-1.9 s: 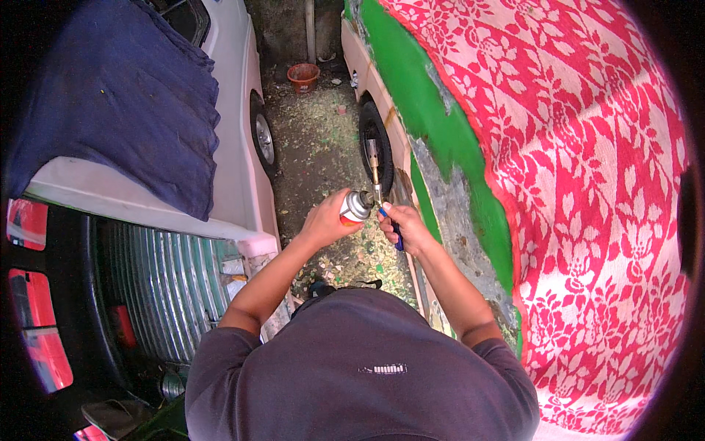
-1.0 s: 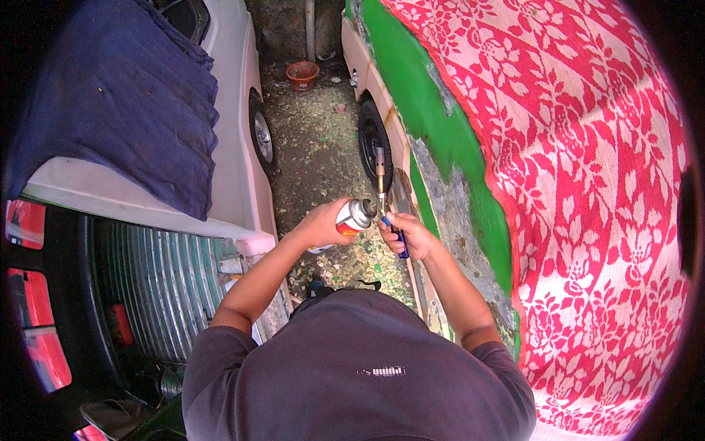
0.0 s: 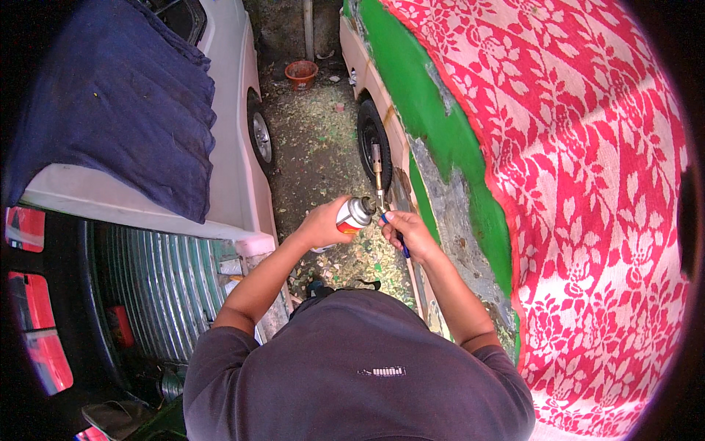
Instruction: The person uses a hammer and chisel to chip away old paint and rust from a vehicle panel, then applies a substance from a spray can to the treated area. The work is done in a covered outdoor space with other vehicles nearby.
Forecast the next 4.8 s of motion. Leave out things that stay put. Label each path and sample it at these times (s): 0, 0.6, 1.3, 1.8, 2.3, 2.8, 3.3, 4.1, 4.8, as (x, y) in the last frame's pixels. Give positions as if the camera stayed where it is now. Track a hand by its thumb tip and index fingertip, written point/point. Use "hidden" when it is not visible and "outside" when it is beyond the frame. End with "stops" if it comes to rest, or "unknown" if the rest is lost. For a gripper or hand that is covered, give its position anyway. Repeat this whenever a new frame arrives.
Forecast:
butane canister with torch head: (354, 215) (351, 214) (335, 215) (330, 218) (331, 225) (331, 224) (332, 223) (332, 222) (331, 217)
dark blue lighter: (404, 247) (403, 247) (400, 218) (398, 198) (389, 187) (390, 185) (391, 186) (396, 184) (393, 209)
left hand: (351, 237)/(348, 197) (352, 237)/(347, 197) (341, 232)/(338, 197) (338, 241)/(336, 202) (339, 247)/(340, 209) (340, 247)/(341, 209) (340, 247)/(341, 209) (338, 245)/(341, 207) (339, 237)/(335, 202)
right hand: (387, 212)/(380, 224) (384, 212)/(379, 223) (395, 206)/(395, 192) (399, 181)/(389, 189) (390, 168)/(382, 184) (392, 167)/(384, 182) (394, 169)/(384, 184) (397, 169)/(388, 185) (391, 192)/(387, 198)

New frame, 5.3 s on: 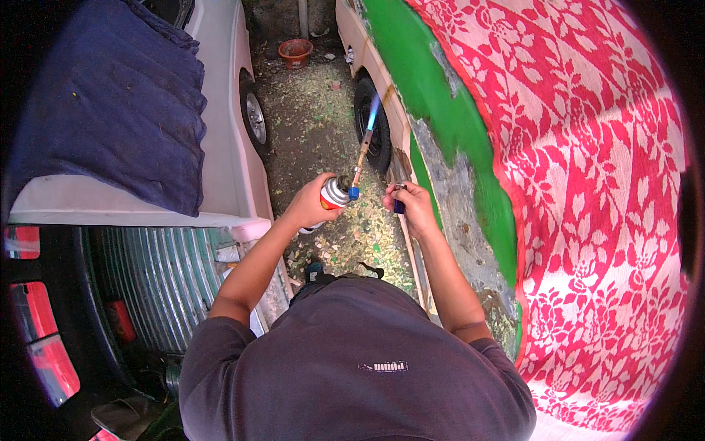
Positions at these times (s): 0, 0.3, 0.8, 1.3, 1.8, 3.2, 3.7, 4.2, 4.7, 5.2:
dark blue lighter: (399, 202) (395, 202) (386, 213) stops
right hand: (394, 190)/(390, 190) (380, 194)/(379, 194) (368, 196)/(373, 206) (371, 194)/(369, 205) (375, 191)/(368, 203) (379, 185)/(369, 199) (376, 186)/(368, 198) stops

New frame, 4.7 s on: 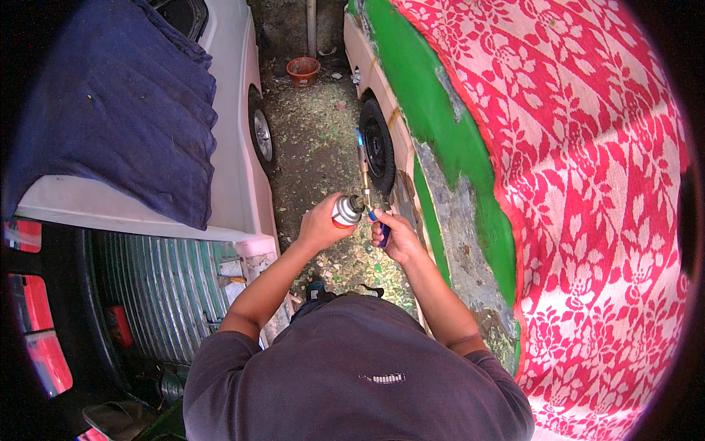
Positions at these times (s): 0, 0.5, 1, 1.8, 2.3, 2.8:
butane canister with torch head: (347, 211) (347, 213) (348, 214) (342, 224) (331, 262) (281, 308)
dark blue lighter: (384, 233) (385, 236) (384, 237) (402, 232) (386, 242) (327, 263)
left hand: (353, 227)/(340, 194) (354, 228)/(340, 195) (354, 230)/(339, 195) (354, 240)/(332, 208) (344, 275)/(317, 250) (297, 313)/(265, 299)
right hand: (378, 210)/(370, 220) (378, 212)/(370, 222) (379, 212)/(369, 224) (406, 221)/(396, 218) (396, 241)/(391, 233) (336, 261)/(333, 255)

